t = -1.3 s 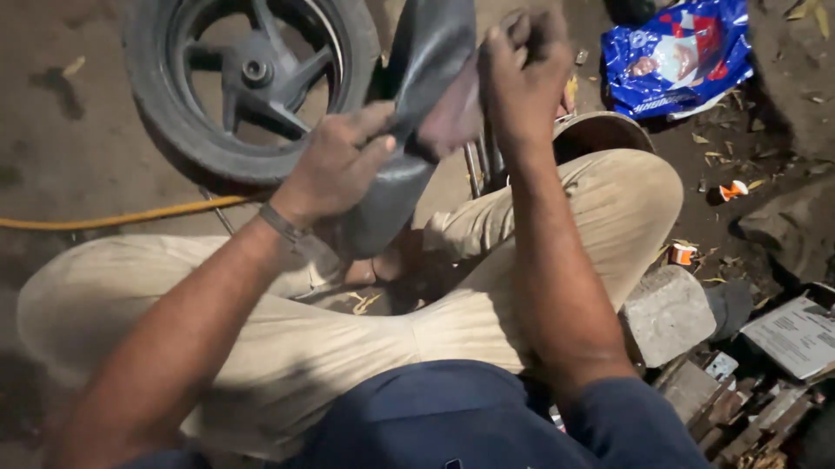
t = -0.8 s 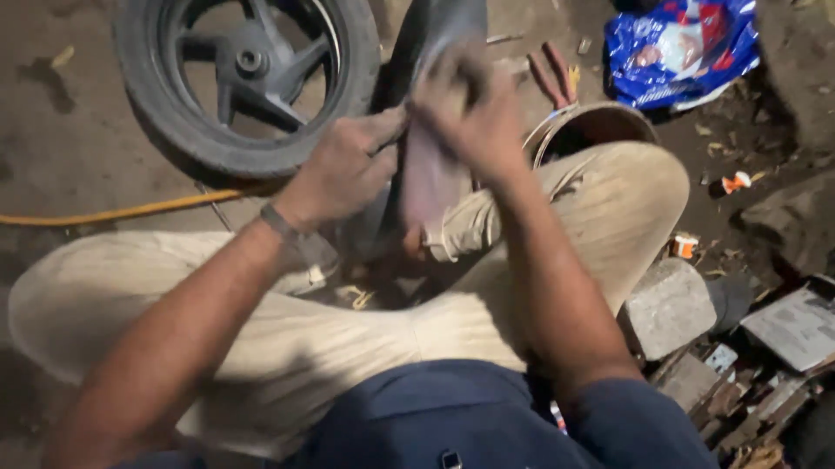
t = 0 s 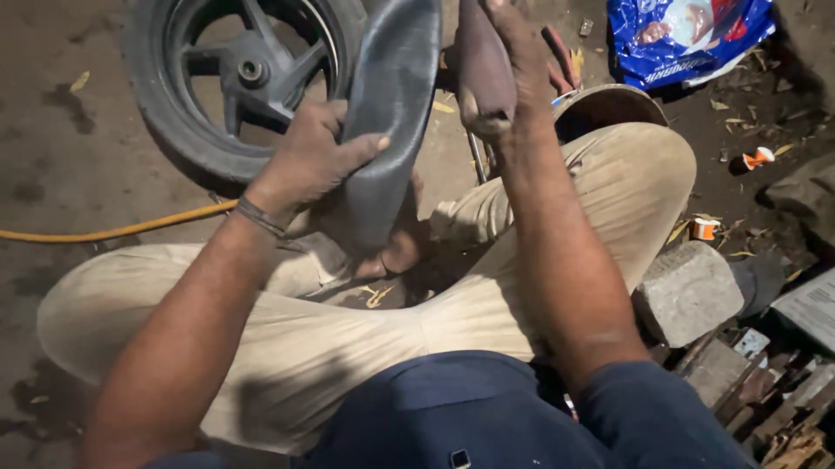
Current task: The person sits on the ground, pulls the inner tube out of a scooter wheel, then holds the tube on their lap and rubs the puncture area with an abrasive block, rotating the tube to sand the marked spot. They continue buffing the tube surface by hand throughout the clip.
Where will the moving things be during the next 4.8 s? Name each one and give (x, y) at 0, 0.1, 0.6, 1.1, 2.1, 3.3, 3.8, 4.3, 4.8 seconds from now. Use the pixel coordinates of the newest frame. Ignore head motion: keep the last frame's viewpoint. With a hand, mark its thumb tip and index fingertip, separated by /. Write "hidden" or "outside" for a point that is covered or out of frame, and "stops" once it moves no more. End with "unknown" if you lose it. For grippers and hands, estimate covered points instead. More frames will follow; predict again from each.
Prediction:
maroon abrasive sanding block: (484, 63) (478, 67) (433, 145) (438, 109) (427, 140) (474, 68) (422, 165) (473, 66) (483, 84)
left hand: (378, 141)/(380, 127) (381, 141)/(381, 132) (386, 143)/(373, 139) (387, 142)/(379, 135) (383, 143)/(385, 122) (393, 163)/(398, 99) (389, 162)/(398, 89) (392, 152)/(385, 138) (361, 129)/(353, 104)
right hand: (491, 11)/(468, 23) (480, 15)/(468, 17) (443, 59)/(462, 37) (441, 50)/(465, 37) (428, 68)/(452, 58) (475, 28)/(499, 19) (432, 66)/(455, 55) (469, 11)/(489, 7) (496, 14)/(512, 4)

